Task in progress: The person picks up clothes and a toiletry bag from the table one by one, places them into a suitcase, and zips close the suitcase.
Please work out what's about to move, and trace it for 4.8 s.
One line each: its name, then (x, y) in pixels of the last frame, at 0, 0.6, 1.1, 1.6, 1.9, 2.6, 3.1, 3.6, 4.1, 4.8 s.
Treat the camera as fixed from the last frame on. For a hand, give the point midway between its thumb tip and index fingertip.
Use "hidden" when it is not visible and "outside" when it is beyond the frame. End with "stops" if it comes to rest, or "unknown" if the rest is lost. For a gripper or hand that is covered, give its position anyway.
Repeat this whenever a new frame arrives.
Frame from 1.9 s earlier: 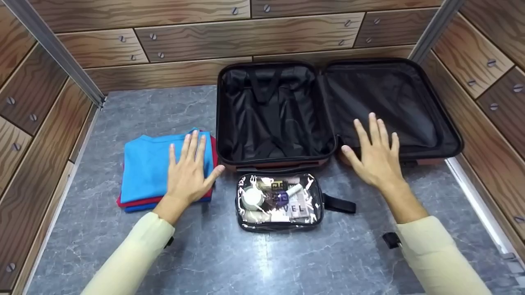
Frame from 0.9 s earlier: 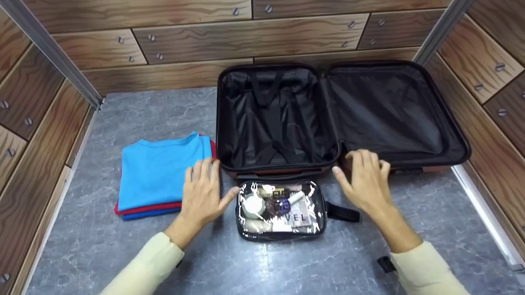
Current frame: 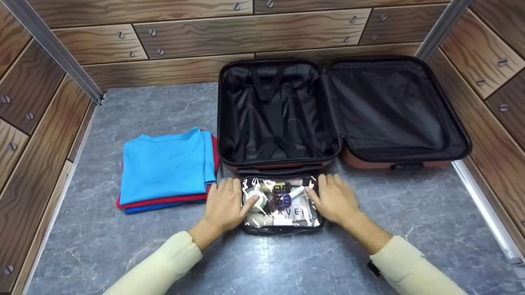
clear toiletry bag with black trim: (280, 203) (280, 204) (280, 204) (281, 205) (280, 207) (279, 205) (279, 201) (281, 190) (281, 179) (280, 163)
left hand: (255, 196) (255, 198) (254, 196) (256, 200) (256, 202) (255, 198) (252, 193) (251, 181) (251, 170) (250, 154)
right hand: (320, 188) (318, 191) (317, 190) (319, 192) (321, 193) (319, 191) (321, 187) (324, 175) (326, 166) (326, 152)

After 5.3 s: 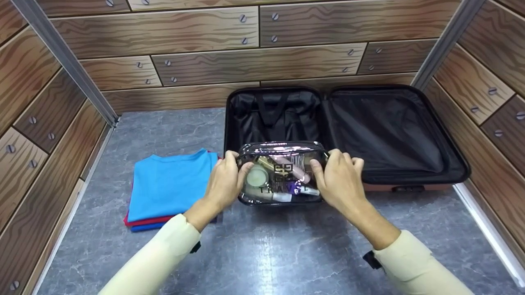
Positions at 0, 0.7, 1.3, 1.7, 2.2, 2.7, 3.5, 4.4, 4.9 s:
clear toiletry bag with black trim: (282, 173) (282, 161) (279, 150) (281, 140) (278, 133) (274, 128) (274, 124) (275, 126) (274, 120)
left hand: (254, 164) (253, 149) (251, 136) (254, 127) (252, 121) (251, 116) (254, 112) (273, 153) (271, 145)
right hand: (326, 163) (326, 149) (323, 136) (323, 127) (317, 120) (310, 114) (309, 115) (293, 147) (291, 141)

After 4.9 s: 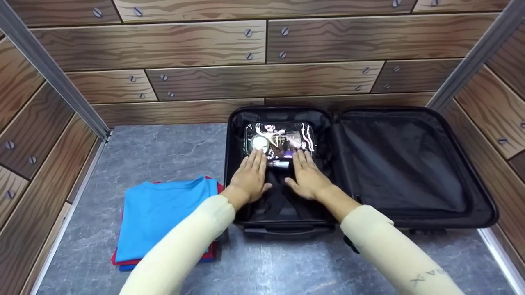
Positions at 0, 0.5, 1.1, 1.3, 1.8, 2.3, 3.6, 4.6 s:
left hand: (276, 172) (275, 166) (256, 174) unknown
right hand: (298, 168) (297, 164) (286, 171) (280, 175) (256, 192) (227, 211) (214, 216) (206, 207)

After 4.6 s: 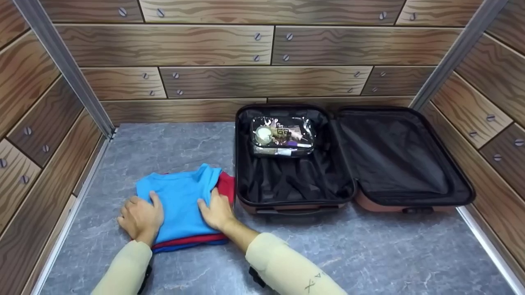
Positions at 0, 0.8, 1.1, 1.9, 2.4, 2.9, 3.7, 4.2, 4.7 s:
left hand: (155, 199) (153, 197) (153, 197) (152, 196) (175, 198) (163, 198) (169, 204) (165, 201) unknown

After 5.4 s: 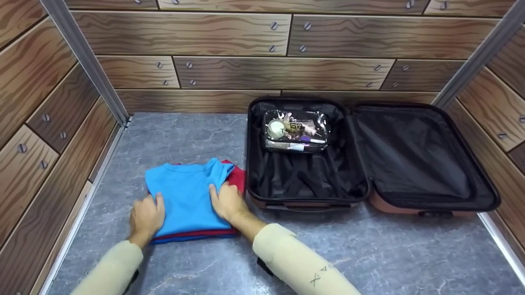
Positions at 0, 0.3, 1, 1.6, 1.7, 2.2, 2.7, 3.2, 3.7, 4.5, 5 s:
folded light blue T-shirt: (187, 199) (187, 199) (184, 197) (186, 184) (187, 182) (195, 175) (203, 169) (216, 163) (231, 158) (258, 157) (277, 157)
left hand: (168, 202) (165, 205) (167, 198) (163, 183) (164, 180) (170, 173) (175, 167) (186, 161) (199, 160) (226, 159) (246, 158)
right hand: (226, 189) (228, 184) (220, 188) (227, 173) (230, 172) (238, 169) (248, 162) (261, 156) (277, 151) (306, 151) (325, 152)

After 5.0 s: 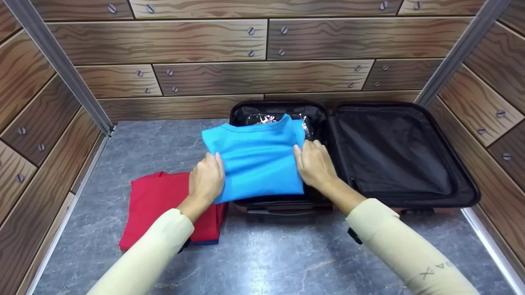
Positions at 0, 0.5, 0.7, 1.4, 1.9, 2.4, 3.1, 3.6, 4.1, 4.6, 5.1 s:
folded light blue T-shirt: (258, 161) (280, 164) (286, 166) (284, 170) (285, 173) (282, 173) stops
left hand: (226, 163) (249, 164) (256, 164) (259, 171) (256, 165) (278, 174) (277, 177) unknown
right hand: (306, 154) (325, 158) (329, 162) (324, 165) (326, 162) (302, 169) (298, 174) (298, 175) (300, 171) (282, 167) (266, 169)

